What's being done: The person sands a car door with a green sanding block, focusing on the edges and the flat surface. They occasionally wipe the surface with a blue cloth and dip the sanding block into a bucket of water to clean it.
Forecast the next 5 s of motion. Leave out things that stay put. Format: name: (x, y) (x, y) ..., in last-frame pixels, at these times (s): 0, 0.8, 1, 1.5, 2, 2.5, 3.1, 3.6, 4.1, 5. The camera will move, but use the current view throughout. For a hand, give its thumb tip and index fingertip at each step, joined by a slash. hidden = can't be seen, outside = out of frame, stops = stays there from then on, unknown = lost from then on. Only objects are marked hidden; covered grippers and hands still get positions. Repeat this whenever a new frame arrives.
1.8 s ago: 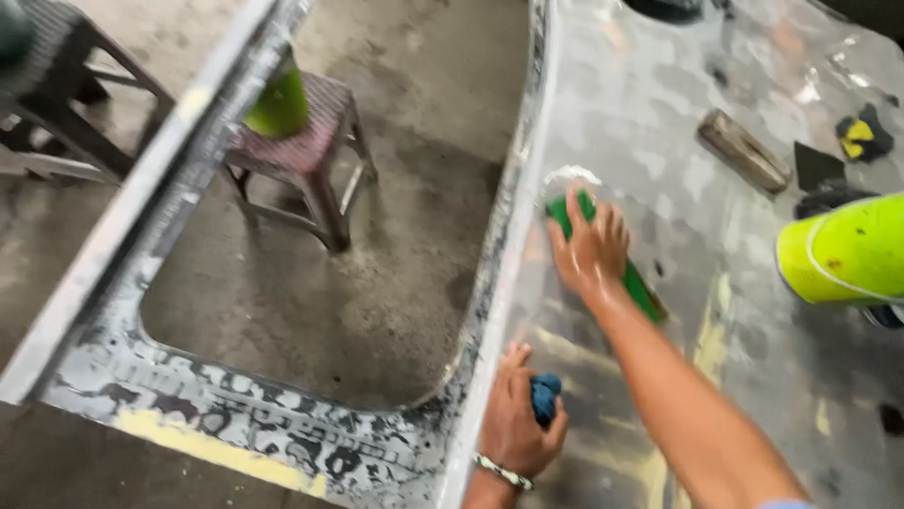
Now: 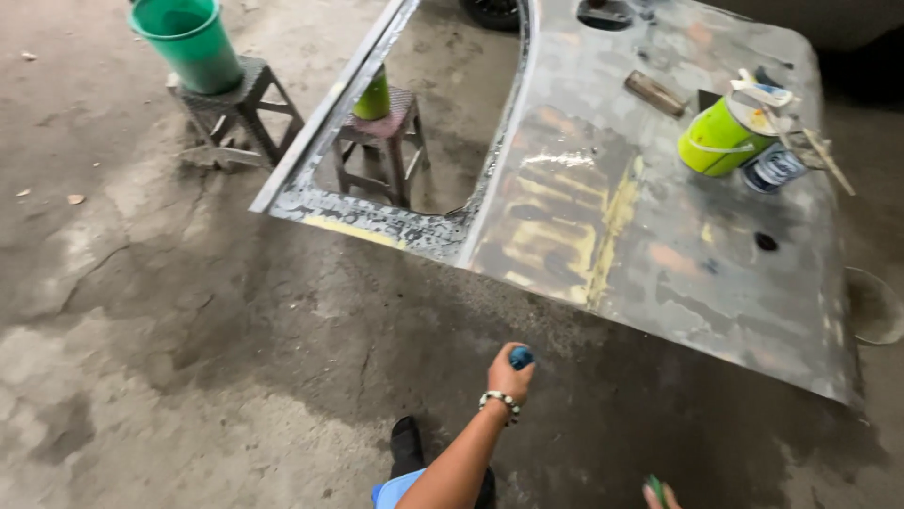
green sanding block: (655, 491) (336, 313) (272, 286) (227, 200) (304, 138) (331, 103) (318, 91) (332, 36) (347, 32) (303, 82)
blue cloth: (520, 358) (308, 244) (227, 215) (156, 192) (254, 120) (325, 86) (330, 66) (298, 74) (299, 72) (291, 70)
left hand: (531, 364)/(521, 349) (317, 240)/(304, 246) (238, 208)/(228, 214) (171, 182)/(161, 189) (262, 113)/(253, 113) (324, 86)/(325, 83) (328, 66)/(331, 62) (302, 73)/(305, 69) (305, 71)/(309, 67) (297, 67)/(300, 66)
right hand: (638, 482)/(648, 475) (342, 258)/(328, 267) (276, 237)/(264, 240) (196, 154)/(196, 178) (297, 99)/(291, 118) (331, 75)/(344, 82) (327, 81)/(346, 78) (320, 41)/(331, 26) (334, 31)/(346, 17) (297, 88)/(313, 75)

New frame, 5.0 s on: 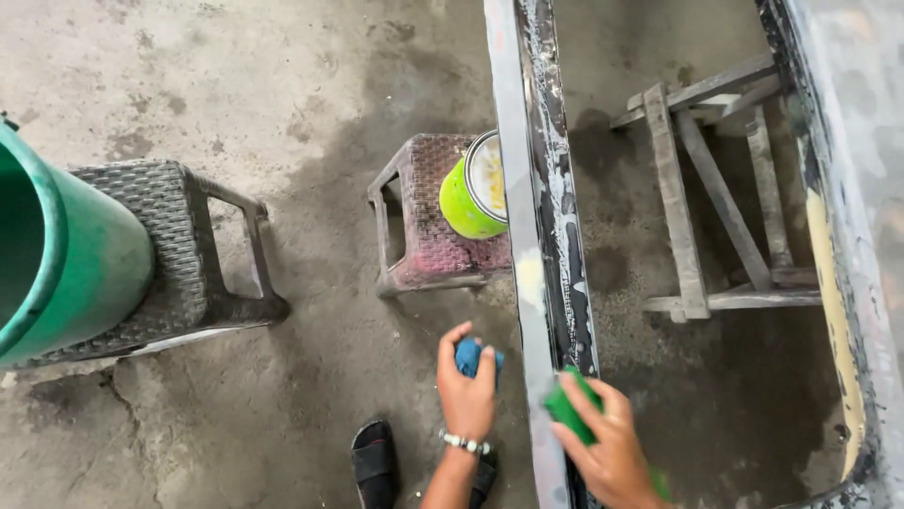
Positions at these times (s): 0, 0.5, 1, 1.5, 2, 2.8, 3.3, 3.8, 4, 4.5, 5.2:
green sanding block: (600, 441) (656, 469) outside outside outside outside outside outside outside outside outside
blue cloth: (475, 358) (533, 241) (540, 460) outside outside hidden hidden outside outside outside outside
left hand: (488, 350)/(471, 328) (537, 240)/(527, 189) (544, 458)/(523, 407) outside outside outside outside outside outside outside outside
right hand: (556, 429)/(565, 379) (643, 435)/(674, 392) outside/(819, 457) outside outside outside outside outside outside outside outside

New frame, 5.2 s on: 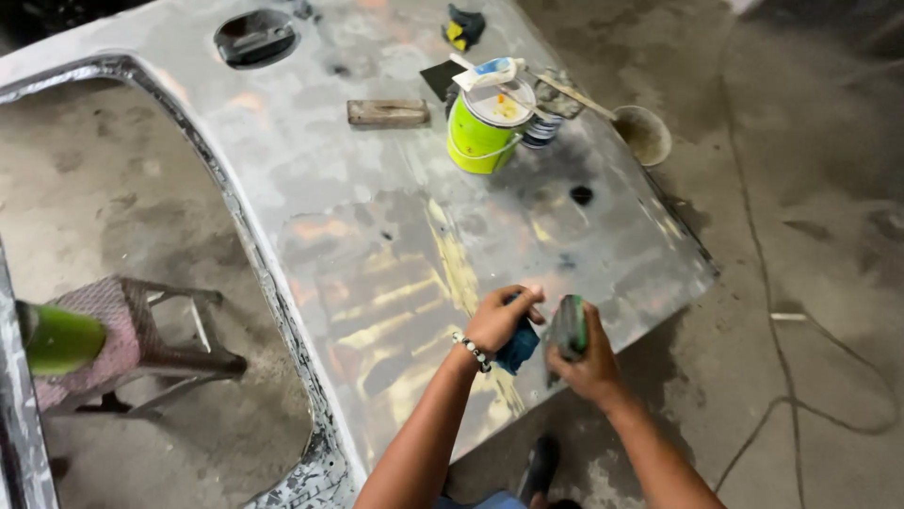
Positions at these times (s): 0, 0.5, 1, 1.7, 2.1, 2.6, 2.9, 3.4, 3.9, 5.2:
green sanding block: (569, 332) (575, 280) (581, 275) (559, 308) (539, 350) (501, 296) (517, 340) (546, 302) (584, 207) (575, 197)
blue cloth: (517, 344) (464, 307) (408, 178) (411, 344) (467, 375) (437, 353) (440, 354) (436, 359) (539, 289) (543, 260)
left hand: (541, 293)/(539, 310) (490, 307)/(462, 284) (428, 188)/(409, 167) (432, 339)/(408, 328) (483, 385)/(465, 364) (455, 362)/(432, 344) (453, 359)/(430, 344) (453, 366)/(431, 348) (553, 295)/(540, 274) (558, 260)/(537, 240)
right hand: (550, 348)/(570, 301) (541, 299)/(540, 255) (545, 299)/(544, 257) (530, 317)/(524, 281) (501, 368)/(488, 335) (464, 302)/(457, 273) (480, 359)/(467, 325) (507, 313)/(503, 283) (549, 211)/(558, 181) (538, 204)/(531, 177)

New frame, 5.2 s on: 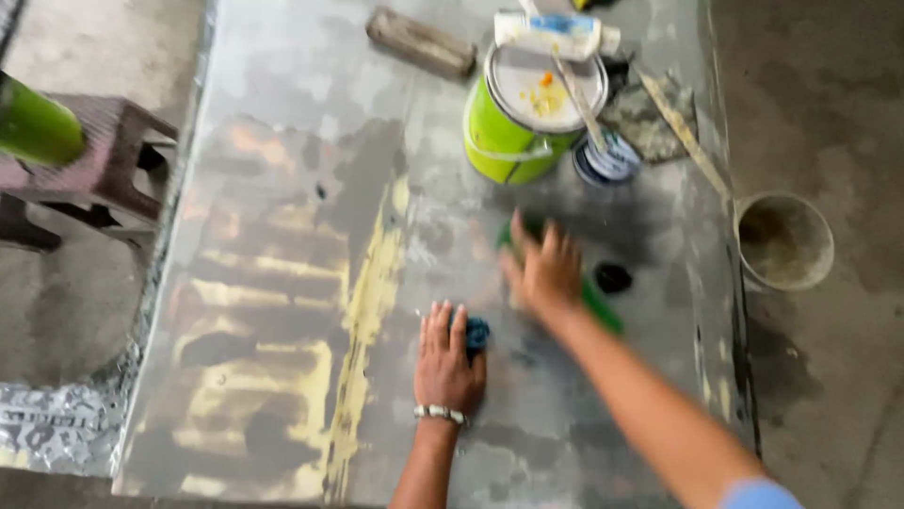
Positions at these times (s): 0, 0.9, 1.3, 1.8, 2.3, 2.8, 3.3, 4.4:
green sanding block: (561, 276) (585, 361) (602, 374) (632, 302) (654, 314) stops
blue cloth: (472, 334) (467, 335) (469, 336) (465, 330) (553, 401) (516, 429) stops
left hand: (477, 350)/(460, 307) (477, 348)/(459, 307) (479, 346)/(474, 318) (474, 339)/(469, 311) (580, 418)/(564, 354) (592, 275)/(571, 222) (597, 267)/(572, 215) (521, 307)/(495, 254)
right hand: (503, 258)/(514, 215) (529, 335)/(541, 292) (547, 332)/(562, 291) (593, 269)/(620, 234) (614, 279)/(646, 248) (613, 277)/(645, 244) (616, 273)/(647, 242) (606, 279)/(651, 246)

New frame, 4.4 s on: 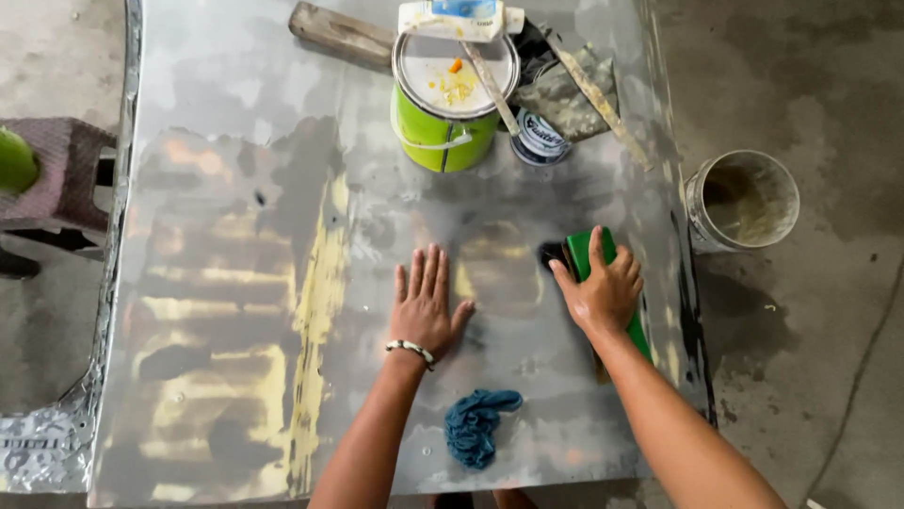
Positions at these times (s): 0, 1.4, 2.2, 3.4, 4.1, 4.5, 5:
green sanding block: (607, 297) (505, 271) (482, 249) (482, 297) (513, 313) (521, 280) (521, 268)
left hand: (471, 302)/(440, 252) (437, 339)/(415, 295) (435, 340)/(409, 294) (433, 336)/(409, 295) (440, 340)/(416, 298) stops
right hand: (557, 266)/(597, 229) (455, 257)/(465, 212) (432, 231)/(444, 183) (434, 287)/(428, 247) (462, 313)/(453, 274) (471, 280)/(461, 241) (470, 260)/(466, 219)

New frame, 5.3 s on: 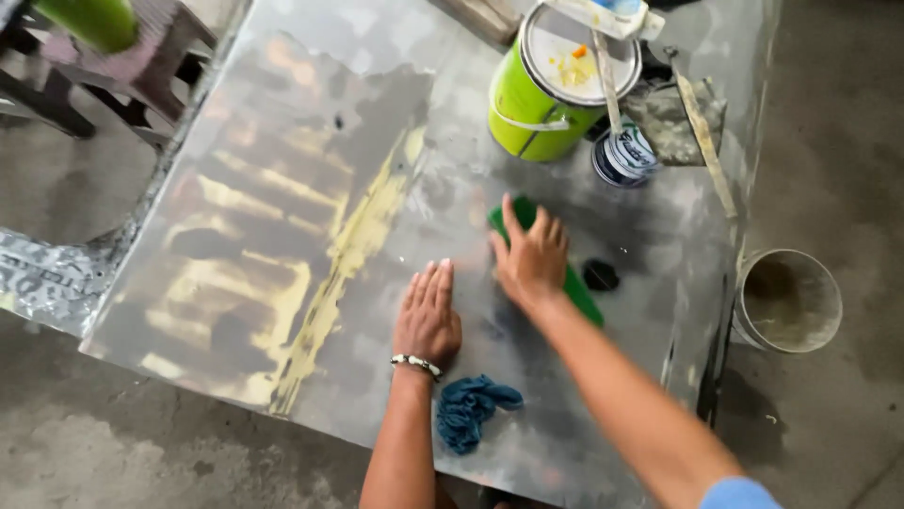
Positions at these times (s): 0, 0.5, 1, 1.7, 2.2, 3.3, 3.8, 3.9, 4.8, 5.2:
green sanding block: (545, 263) (526, 315) (551, 234) (564, 258) (574, 283) (582, 321) (592, 318) (611, 263) (660, 334) (856, 403)
blue cloth: (473, 411) (473, 411) (473, 411) (473, 411) (473, 411) (473, 411) (473, 411) (473, 411) (553, 321) (812, 351)
left hand: (444, 312)/(443, 262) (447, 309)/(445, 258) (450, 312)/(445, 261) (462, 309)/(460, 266) (494, 285)/(491, 242) (504, 283)/(490, 236) (505, 283)/(491, 237) (507, 286)/(494, 239) (586, 321)/(581, 282) outside
right hand: (488, 248)/(496, 209) (473, 288)/(474, 247) (494, 225)/(508, 181) (520, 232)/(543, 197) (528, 252)/(552, 211) (541, 288)/(563, 249) (540, 294)/(557, 253) (574, 225)/(597, 197) (600, 310)/(615, 268) (853, 344)/(841, 324)

